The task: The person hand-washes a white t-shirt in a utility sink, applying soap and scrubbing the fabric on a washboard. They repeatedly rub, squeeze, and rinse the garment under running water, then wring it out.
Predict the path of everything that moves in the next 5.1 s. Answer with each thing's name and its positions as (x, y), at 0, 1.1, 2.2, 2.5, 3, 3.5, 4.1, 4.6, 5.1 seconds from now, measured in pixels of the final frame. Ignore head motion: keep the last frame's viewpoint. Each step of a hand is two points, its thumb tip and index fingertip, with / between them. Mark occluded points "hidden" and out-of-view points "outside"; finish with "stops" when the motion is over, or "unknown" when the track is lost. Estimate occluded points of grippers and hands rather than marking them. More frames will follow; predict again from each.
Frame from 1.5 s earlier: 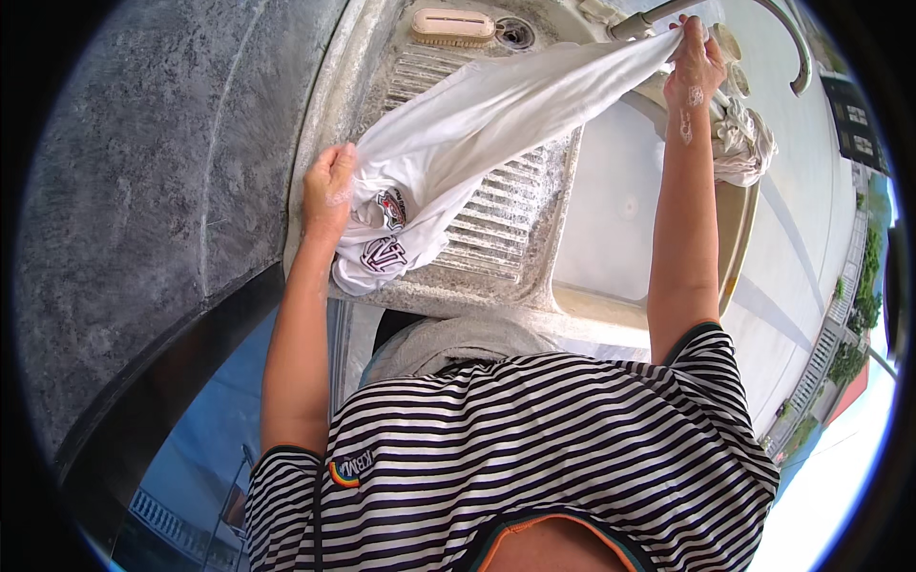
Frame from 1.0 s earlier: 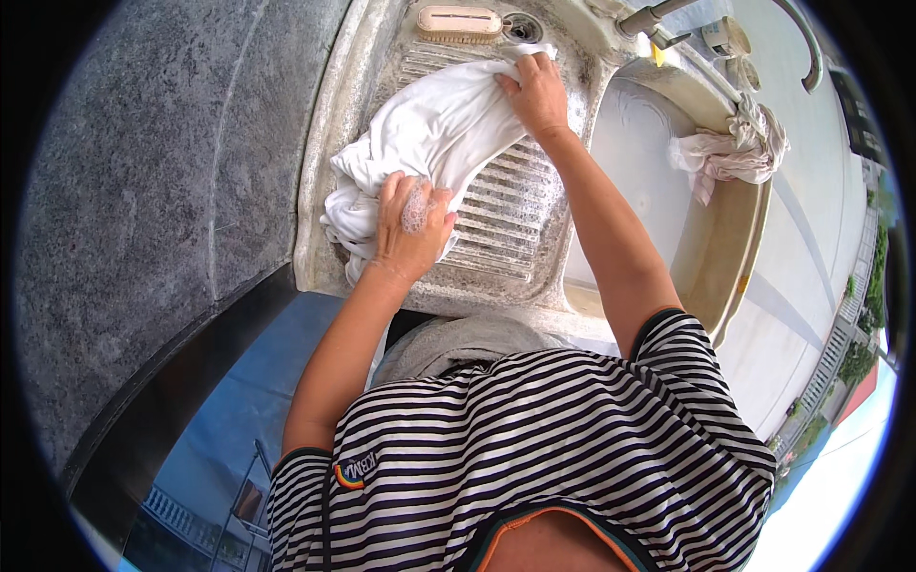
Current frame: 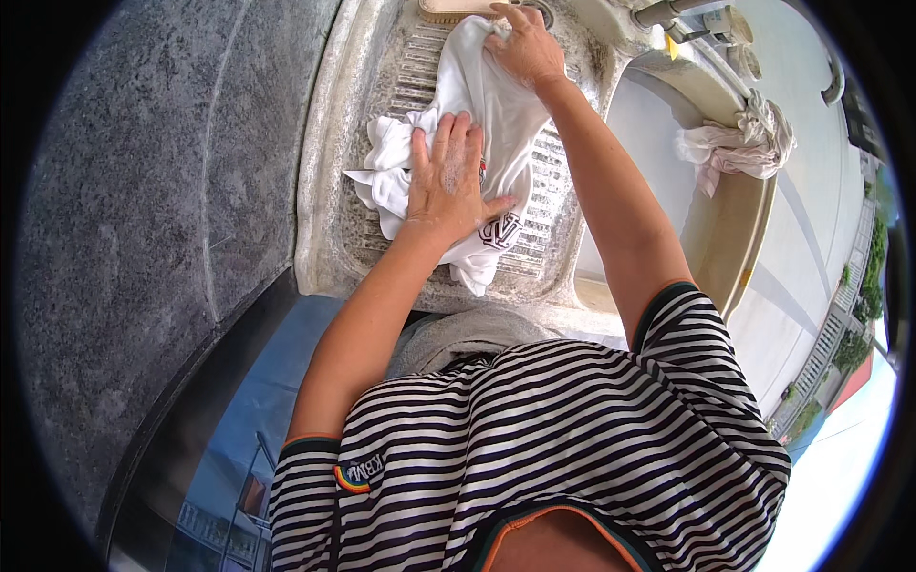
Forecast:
white t-shirt: (484, 143) (498, 151) (480, 147) (469, 182) (485, 177) (491, 162) (489, 170) (497, 165) (496, 177)
left hand: (510, 200)/(471, 128) (536, 213)/(502, 132) (507, 202)/(478, 135) (499, 203)/(482, 141) (506, 202)/(471, 133) (512, 206)/(476, 133) (513, 208)/(476, 138) stops
right hand: (490, 51)/(495, 32) (506, 48)/(527, 38) (492, 57)/(512, 45) (484, 217)/(491, 195) (466, 110)/(476, 96) (476, 67)/(492, 51) (465, 65)/(488, 47) (476, 47)/(503, 37) (488, 86)/(496, 71)

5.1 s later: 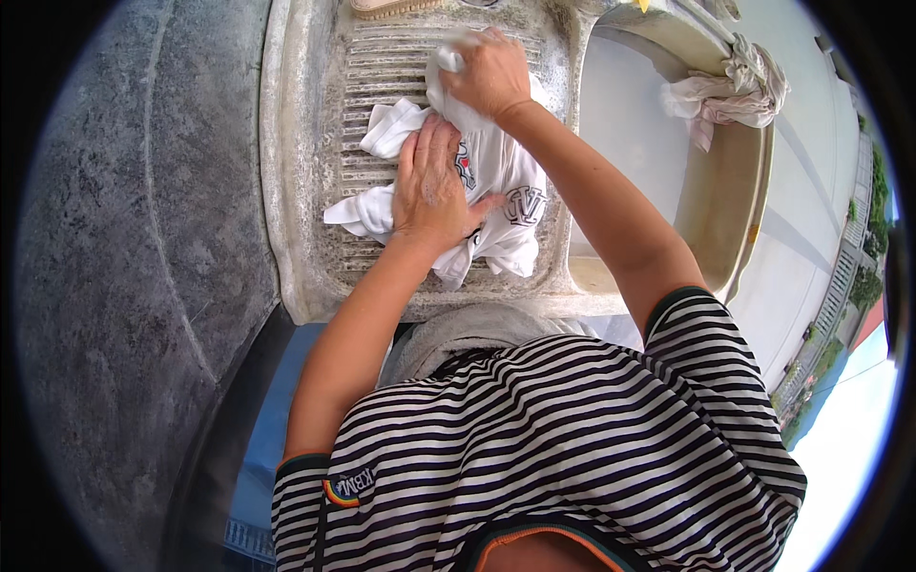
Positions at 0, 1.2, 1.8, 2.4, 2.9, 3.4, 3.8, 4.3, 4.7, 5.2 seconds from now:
white t-shirt: (469, 164) (422, 109) (409, 119) (411, 130) (412, 130) (430, 137) (468, 167) (454, 168) (431, 135) (436, 149)
left hand: (493, 196)/(447, 130) (357, 137)/(327, 92) (443, 234)/(436, 219) (411, 230)/(388, 257) (415, 234)/(391, 254) (388, 115)/(383, 97) (449, 268)/(448, 271) (415, 265)/(405, 262) (363, 272)/(365, 282) (430, 254)/(416, 266)
right hand: (443, 70)/(449, 52) outside outside (469, 17)/(495, 18) (468, 14)/(491, 9) (491, 30)/(483, 16) (401, 220)/(428, 211) (524, 61)/(559, 64) outside (488, 43)/(512, 44)

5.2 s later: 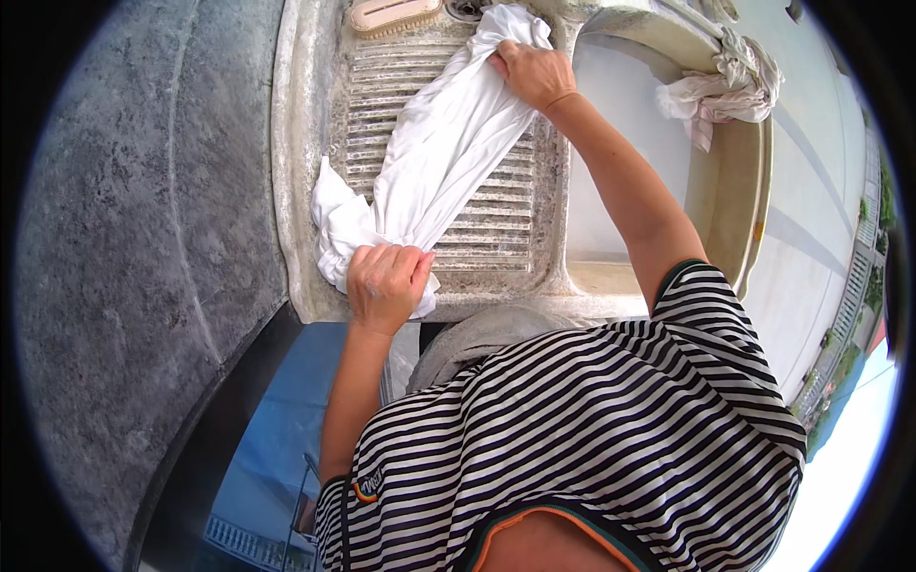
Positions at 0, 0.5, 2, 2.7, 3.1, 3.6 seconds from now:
white t-shirt: (437, 157) (436, 153) (422, 172) (453, 168) (450, 166) (435, 108)
left hand: (431, 256)/(416, 267) (426, 253)/(415, 260) (396, 173)/(381, 153) (447, 298)/(422, 304) (438, 256)/(438, 227) (366, 239)/(376, 205)
right hand: (485, 57)/(509, 57) (443, 28)/(467, 23) (417, 159)/(438, 143) (477, 74)/(502, 86) (438, 87)/(462, 88) outside

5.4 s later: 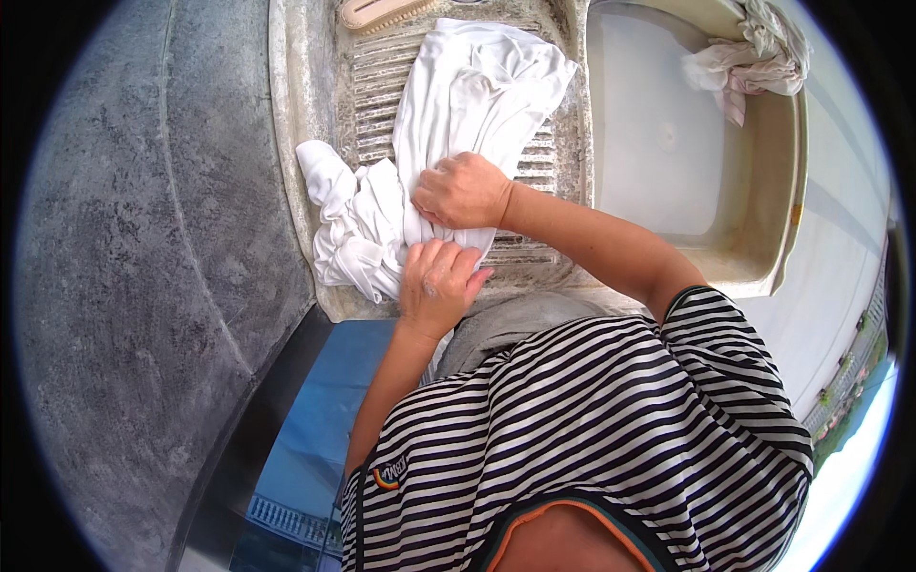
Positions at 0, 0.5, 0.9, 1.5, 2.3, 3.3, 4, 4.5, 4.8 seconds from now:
white t-shirt: (444, 143) (433, 164) (430, 163) (400, 113) (445, 144) (450, 143) (452, 111) (446, 134) (434, 135)
yellow soap bar: hidden hidden (494, 209) (556, 24) hidden (522, 83) hidden hidden hidden
left hand: (484, 266)/(474, 260) (439, 273)/(431, 250) (409, 251)/(393, 250) (374, 235)/(371, 247) (425, 266)/(407, 271) (419, 163)/(406, 148) (479, 218)/(465, 204) (477, 247)/(470, 245) (471, 242)/(467, 236)
right hand: (417, 174)/(438, 167) (477, 224)/(490, 203) (484, 145)/(490, 153) (537, 0)/outside (450, 135)/(457, 114) (502, 93)/(521, 95) outside outside (449, 189)/(437, 134)

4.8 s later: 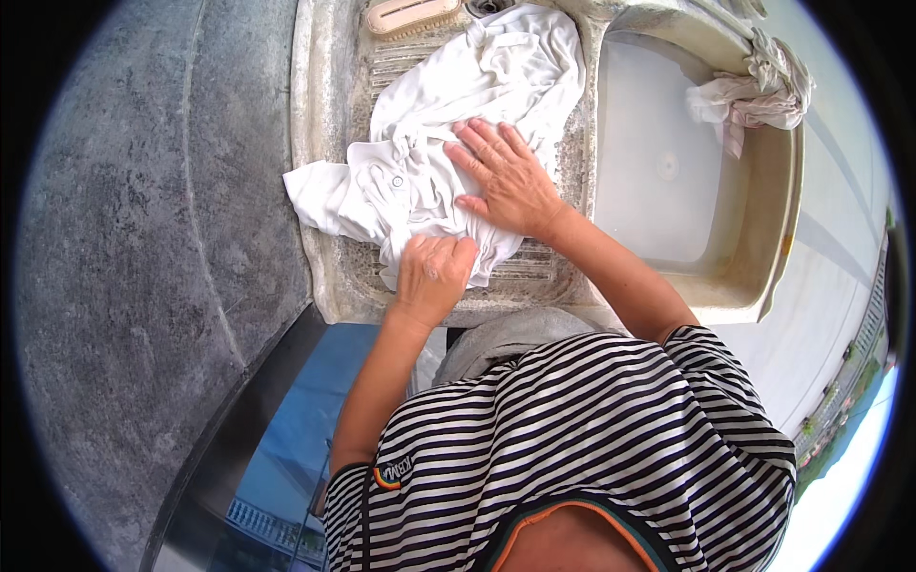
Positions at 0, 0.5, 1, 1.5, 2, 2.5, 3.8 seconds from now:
white t-shirt: (447, 146) (452, 163) (455, 149) (453, 157) (458, 147) (467, 148) (467, 150)
beige scrub brush: (412, 14) (412, 14) (412, 14) (410, 27) (508, 185) (506, 183) (459, 129)
left hand: (471, 254)/(469, 248) (494, 261)/(489, 257) (498, 257)/(500, 246) (505, 262)/(503, 238) (533, 290)/(546, 267) (528, 287)/(553, 269) (541, 302)/(562, 271)
right hand: (456, 200)/(449, 145) (441, 95)/(441, 82) (540, 169)/(545, 154) (404, 36)/(384, 0) (486, 206)/(479, 161) (482, 200)/(482, 156) (432, 152)/(435, 99)

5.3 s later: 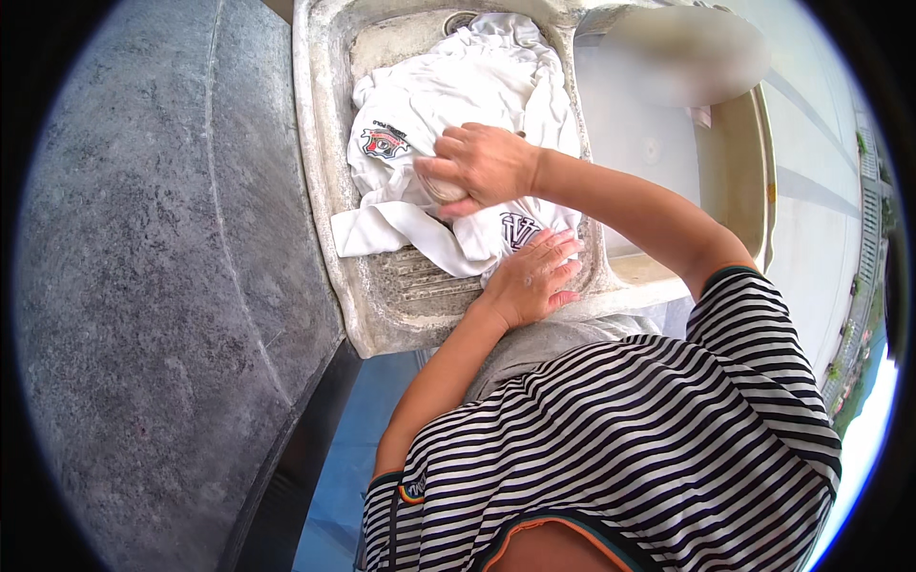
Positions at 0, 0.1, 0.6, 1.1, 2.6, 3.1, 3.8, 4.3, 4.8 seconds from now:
white t-shirt: (458, 136) (466, 138) (467, 144) (466, 139) (488, 144) (491, 155) (499, 154) (526, 148) (526, 138)
beige scrub brush: (455, 180) (533, 237) (539, 230) (527, 224) (604, 126) (430, 101) (410, 128) (523, 87) (495, 55)
left hand: (574, 299)/(575, 265) (572, 297)/(572, 269) (560, 296)/(569, 275) (569, 288)/(573, 270) (548, 279)/(540, 269) (557, 277)/(549, 265) (469, 234)/(452, 234) (545, 259)/(546, 248) (547, 251)/(542, 247)
right hand: (439, 214)/(422, 167) (515, 269)/(496, 226) (499, 211)/(489, 164) (500, 232)/(490, 179) (580, 127)/(588, 89) (407, 120)/(400, 80) (356, 134)/(359, 92) (499, 99)/(487, 51) (465, 66)/(475, 34)

